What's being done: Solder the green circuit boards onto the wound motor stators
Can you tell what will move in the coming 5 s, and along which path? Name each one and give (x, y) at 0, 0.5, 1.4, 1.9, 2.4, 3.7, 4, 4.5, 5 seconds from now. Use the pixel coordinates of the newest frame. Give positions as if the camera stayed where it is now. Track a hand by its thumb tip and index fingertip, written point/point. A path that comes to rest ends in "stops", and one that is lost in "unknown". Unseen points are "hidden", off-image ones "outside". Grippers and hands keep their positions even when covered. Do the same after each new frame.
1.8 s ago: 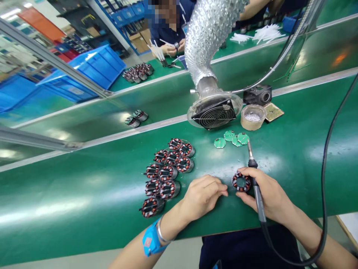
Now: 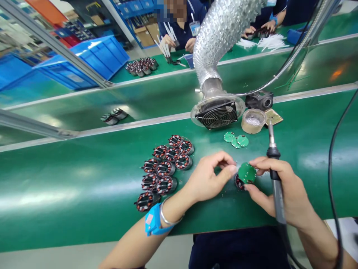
soldering iron: (276, 178) (262, 186) (265, 195) (279, 230) (273, 231) (290, 231) (277, 199) (275, 197) (268, 208)
round green circuit board: (247, 173) (246, 180) (246, 179) (247, 180) (247, 180) (247, 181) (247, 180) (247, 181) (246, 178)
left hand: (235, 169)/(232, 170) (242, 187)/(237, 184) (240, 183)/(239, 184) (240, 183)/(239, 185) (240, 182)/(239, 184) (239, 183)/(240, 186) (236, 182)/(239, 181) (247, 190)/(244, 190) (239, 188)/(239, 191)
right hand: (251, 183)/(254, 169) (257, 188)/(241, 177) (257, 190)/(243, 178) (275, 224)/(263, 210) (269, 222)/(257, 209) (282, 226)/(270, 207) (260, 193)/(256, 182) (255, 190)/(252, 181) (258, 196)/(245, 187)

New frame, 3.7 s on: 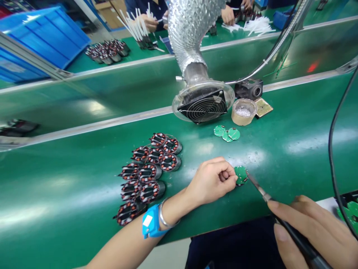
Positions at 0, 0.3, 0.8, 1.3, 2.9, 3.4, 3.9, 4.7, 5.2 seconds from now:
soldering iron: (288, 226) (273, 193) (270, 190) (264, 202) (303, 219) (261, 188) (260, 177) (299, 200) (295, 192)
left hand: (233, 179)/(233, 182) (230, 177)/(233, 177) (241, 185)/(239, 185) (233, 184)/(233, 187) (233, 182)/(233, 188) (236, 189)/(238, 190) (241, 181)/(234, 182) (234, 175)/(232, 179) (232, 176)/(230, 179)
right hand: (279, 220)/(267, 204) (255, 187)/(251, 177) (250, 184)/(247, 176) (253, 191)/(240, 183) (286, 206)/(280, 192) (246, 181)/(239, 172) (245, 170)/(240, 159) (279, 193)/(265, 174) (276, 190)/(263, 187)

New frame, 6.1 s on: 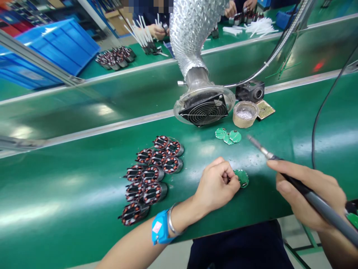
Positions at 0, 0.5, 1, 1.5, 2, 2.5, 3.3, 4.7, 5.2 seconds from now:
soldering iron: (304, 191) (270, 189) (261, 187) (261, 188) (264, 186) (254, 191) (252, 199) (256, 191) (255, 191)
wound motor stator: (241, 182) (231, 181) (225, 182) (228, 183) (235, 188) (238, 187) (242, 187) (236, 181) (235, 182)
round green circuit board: (242, 178) (238, 183) (237, 181) (231, 184) (236, 186) (242, 186) (246, 185) (236, 181) (236, 181)
left hand: (234, 178)/(232, 183) (238, 191)/(236, 178) (240, 191)/(235, 175) (239, 191)/(229, 184) (239, 203)/(242, 178) (242, 194)/(243, 177) (245, 196)/(243, 175) (232, 171)/(229, 183) (227, 183)/(225, 188)
right hand: (278, 181)/(269, 169) (248, 182)/(242, 180) (247, 186)/(235, 178) (242, 189)/(236, 180) (239, 196)/(243, 173) (239, 193)/(243, 177) (243, 192)/(241, 177) (235, 189)/(242, 177) (236, 189)/(240, 178)

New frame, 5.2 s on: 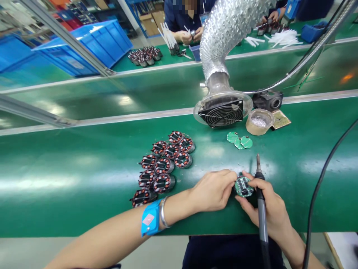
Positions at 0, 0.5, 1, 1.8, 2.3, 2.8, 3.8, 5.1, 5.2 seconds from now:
soldering iron: (261, 200) (260, 201) (259, 201) (262, 200) (278, 188) (253, 175) (252, 174) (256, 178) (255, 177)
wound motor stator: (243, 188) (243, 188) (243, 188) (244, 187) (235, 202) stops
round green circuit board: (244, 187) (245, 187) (244, 187) (245, 187) (237, 204) stops
wound motor stator: (183, 160) (183, 160) (183, 160) (183, 160) (185, 159) (234, 176) (238, 173) stops
left hand: (233, 187)/(231, 191) (236, 179)/(233, 188) (227, 187)/(231, 191) (245, 193)/(234, 180) (186, 168)/(187, 158) (227, 178)/(226, 166) (227, 177)/(227, 176) (235, 168)/(230, 169) (227, 169)/(219, 175)
right hand: (242, 194)/(247, 184) (242, 195)/(247, 186) (243, 195)/(245, 187) (241, 196)/(247, 185) (263, 182)/(256, 174) (240, 184)/(238, 170) (239, 184)/(238, 168) (240, 184)/(240, 167) (240, 183)/(241, 168)

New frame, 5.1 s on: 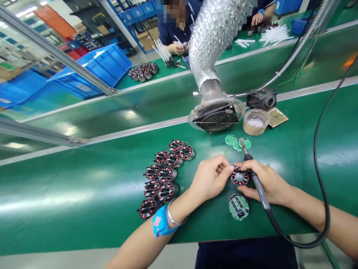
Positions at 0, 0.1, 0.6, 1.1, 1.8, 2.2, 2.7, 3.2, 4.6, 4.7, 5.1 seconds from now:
soldering iron: (256, 179) (256, 178) (250, 152) (259, 186) (267, 185) (261, 182) (292, 207) (283, 224) (271, 188) (270, 187) (260, 195)
wound motor stator: (239, 176) (240, 175) (241, 177) (240, 178) (243, 179) stops
round green circuit board: (246, 143) (246, 143) (243, 142) (243, 177) (245, 176) (242, 176) (246, 177) stops
left hand: (234, 171)/(230, 172) (226, 172)/(220, 179) (228, 187)/(230, 167) (232, 181)/(235, 174) (243, 183)/(240, 182) (240, 180)/(237, 181) (238, 182)/(239, 184) (237, 182)/(238, 183) (246, 184)/(243, 185) (246, 184)/(242, 186) (239, 183)/(237, 186)
right hand: (241, 186)/(240, 170) (242, 186)/(240, 170) (249, 149)/(241, 148) (242, 186)/(241, 177) (246, 190)/(245, 171) (248, 176)/(240, 172) (277, 198)/(266, 174) (273, 216)/(260, 202) (253, 183)/(246, 176) (252, 180)/(245, 176) (253, 187)/(239, 180)

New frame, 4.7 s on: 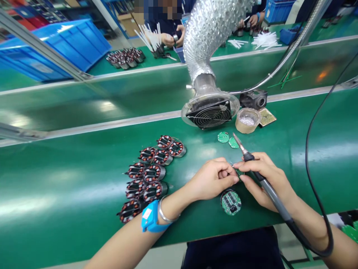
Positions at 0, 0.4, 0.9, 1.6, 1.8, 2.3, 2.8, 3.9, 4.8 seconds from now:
soldering iron: (262, 181) (253, 189) (293, 213) (289, 218) (289, 219) (285, 222) (267, 184) (249, 175) (280, 197)
left hand: (239, 180)/(235, 182) (232, 180)/(230, 182) (233, 183)/(233, 186) (232, 182)/(233, 185) (233, 182)/(233, 186) (233, 182)/(234, 185) (232, 181)/(234, 183) (230, 172)/(229, 177) (227, 170)/(228, 174)
right hand: (245, 176)/(239, 171) (246, 182)/(232, 175) (281, 208)/(266, 192) (278, 207)/(262, 200) (277, 207)/(260, 202) (279, 213)/(260, 207) (251, 178)/(242, 174) (241, 170)/(230, 164) (263, 191)/(251, 182)

